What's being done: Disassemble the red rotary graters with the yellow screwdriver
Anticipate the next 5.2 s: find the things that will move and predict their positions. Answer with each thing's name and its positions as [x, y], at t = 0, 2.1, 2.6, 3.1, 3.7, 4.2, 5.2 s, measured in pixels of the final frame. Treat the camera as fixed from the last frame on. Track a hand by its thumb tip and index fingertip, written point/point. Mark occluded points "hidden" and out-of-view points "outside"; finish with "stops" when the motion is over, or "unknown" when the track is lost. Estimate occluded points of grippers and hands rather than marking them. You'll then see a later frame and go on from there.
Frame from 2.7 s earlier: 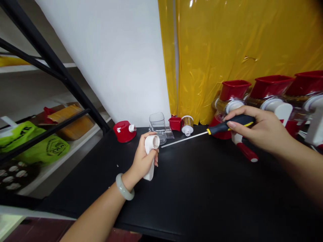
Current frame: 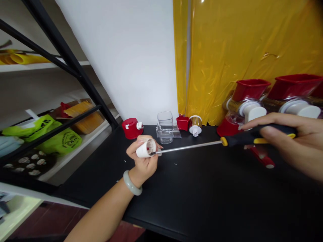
yellow and black screwdriver: [224, 141] [223, 139] [222, 143] [220, 141] [217, 139] [216, 137] [214, 130]
white crank handle with red grip: [147, 150] [157, 151] [157, 157] [150, 147] [149, 145] [147, 143] [157, 155]
left hand: [158, 151]/[144, 146] [160, 153]/[162, 141] [164, 148]/[161, 134] [158, 148]/[148, 135] [156, 145]/[146, 134] [155, 143]/[145, 135] [164, 148]/[160, 134]
right hand: [254, 128]/[246, 131] [237, 119]/[239, 137] [248, 139]/[248, 143] [240, 129]/[249, 143] [257, 118]/[236, 130] [270, 127]/[243, 118] [243, 128]/[243, 108]

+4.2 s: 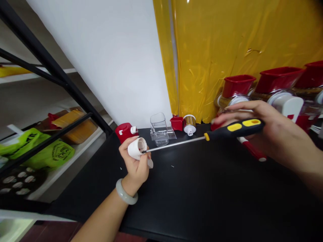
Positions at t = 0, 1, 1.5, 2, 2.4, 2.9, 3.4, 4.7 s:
yellow and black screwdriver: [206, 137] [206, 130] [217, 145] [211, 143] [209, 144] [208, 145] [212, 147] [213, 149]
white crank handle with red grip: [139, 150] [153, 160] stops
left hand: [148, 148]/[136, 141] [159, 152]/[154, 137] [165, 152]/[164, 139] [162, 153]/[160, 139] [161, 154]/[160, 140] [160, 152]/[159, 139] [162, 152]/[160, 139] [160, 153]/[156, 137]
right hand: [255, 125]/[231, 116] [232, 126]/[231, 106] [244, 135]/[247, 116] [233, 135]/[232, 126] [225, 137]/[226, 131] [227, 139]/[229, 134] [231, 140]/[229, 130] [228, 140]/[228, 135]

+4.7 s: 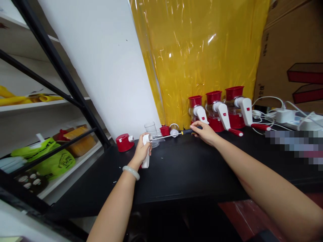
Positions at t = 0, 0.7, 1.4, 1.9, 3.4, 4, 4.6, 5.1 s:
yellow and black screwdriver: [182, 133] [181, 133] [184, 132] [185, 133] [183, 145] [191, 143] stops
white crank handle with red grip: [146, 152] [145, 150] [145, 151] [144, 150] [146, 150] [146, 149] [125, 145] [142, 152]
flat white crank cover: hidden hidden hidden hidden hidden hidden [171, 135] [175, 154]
left hand: [151, 144]/[149, 135] [151, 142]/[147, 134] [151, 143]/[147, 133] [157, 145]/[151, 135] [145, 135]/[151, 137] [148, 149]/[147, 140] [112, 136]/[117, 134] [136, 133]/[145, 138]
right hand: [190, 127]/[192, 127] [190, 126]/[191, 128] [192, 125]/[193, 129] [192, 127]/[194, 131] [187, 146]/[188, 142] [149, 144]/[154, 153] [172, 123]/[177, 133] [175, 157]/[177, 158]

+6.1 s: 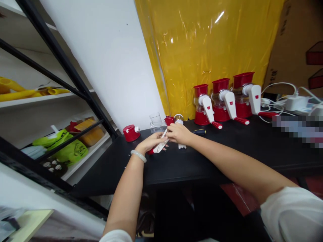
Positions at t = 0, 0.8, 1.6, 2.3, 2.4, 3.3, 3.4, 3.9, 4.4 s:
white crank handle with red grip: [161, 143] [163, 141] [166, 134] [166, 133] [167, 133] [169, 131] [169, 130] [164, 129] [169, 132]
small red plastic latch: hidden hidden hidden hidden hidden hidden hidden [165, 126] [172, 129]
left hand: [169, 137]/[170, 137] [169, 146]/[169, 143] [169, 142]/[170, 135] [169, 141]/[169, 136] [170, 140]/[169, 137] [173, 138]/[170, 131] [172, 138]/[170, 131] [167, 134]/[165, 128] [168, 139]/[168, 135]
right hand: [166, 139]/[168, 137] [169, 140]/[171, 141] [168, 136]/[171, 135] [169, 137]/[169, 135] [170, 135]/[170, 134] [170, 132]/[170, 134] [170, 132]/[170, 133] [170, 142]/[172, 143] [172, 131]/[173, 120]

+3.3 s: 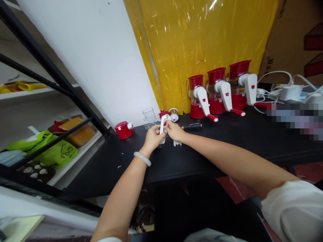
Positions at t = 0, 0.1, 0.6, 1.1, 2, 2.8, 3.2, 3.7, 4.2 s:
white crank handle with red grip: [163, 126] [163, 125] [157, 125] [163, 127] [165, 134] [118, 125] [113, 128] [112, 128] [113, 132]
small red plastic latch: hidden hidden [159, 121] [166, 124] [169, 130] [165, 141] stops
clear plastic grater housing: [150, 118] [150, 118] [150, 118] [150, 118] [150, 118] [151, 123] [141, 122] stops
left hand: [167, 133]/[165, 126] [167, 133]/[165, 126] [161, 130]/[159, 123] [162, 135]/[163, 130] [162, 139]/[165, 132] [132, 138]/[129, 142] [129, 140]/[126, 144] stops
right hand: [165, 127]/[165, 129] [165, 126]/[165, 128] [164, 137]/[167, 139] [166, 126]/[167, 115] [167, 134]/[165, 130] [135, 119]/[141, 111] [136, 120]/[136, 113] [134, 119]/[133, 113] [170, 143]/[169, 139]

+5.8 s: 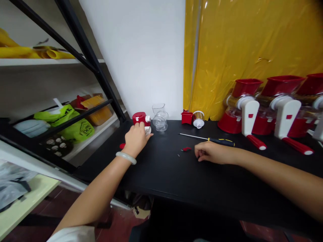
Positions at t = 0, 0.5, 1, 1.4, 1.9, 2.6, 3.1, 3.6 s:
yellow and black screwdriver: [208, 139] [209, 139] [215, 129] [223, 129] [220, 129] [219, 133] [219, 130] [222, 128]
clear plastic grater housing: [160, 118] [160, 117] [162, 106] [167, 112] stops
left hand: [152, 134]/[144, 128] [167, 121]/[151, 112] [150, 106]/[162, 107] [157, 111]/[167, 111] [162, 114]/[166, 114] [164, 117]/[164, 116] [164, 118]/[163, 116] [164, 116]/[168, 117]
right hand: [198, 159]/[199, 159] [203, 143]/[203, 140] [225, 135]/[222, 131] [238, 136]/[237, 132] [233, 134]/[232, 131] [231, 128]/[240, 144] [232, 130]/[233, 129] [255, 123]/[244, 120]

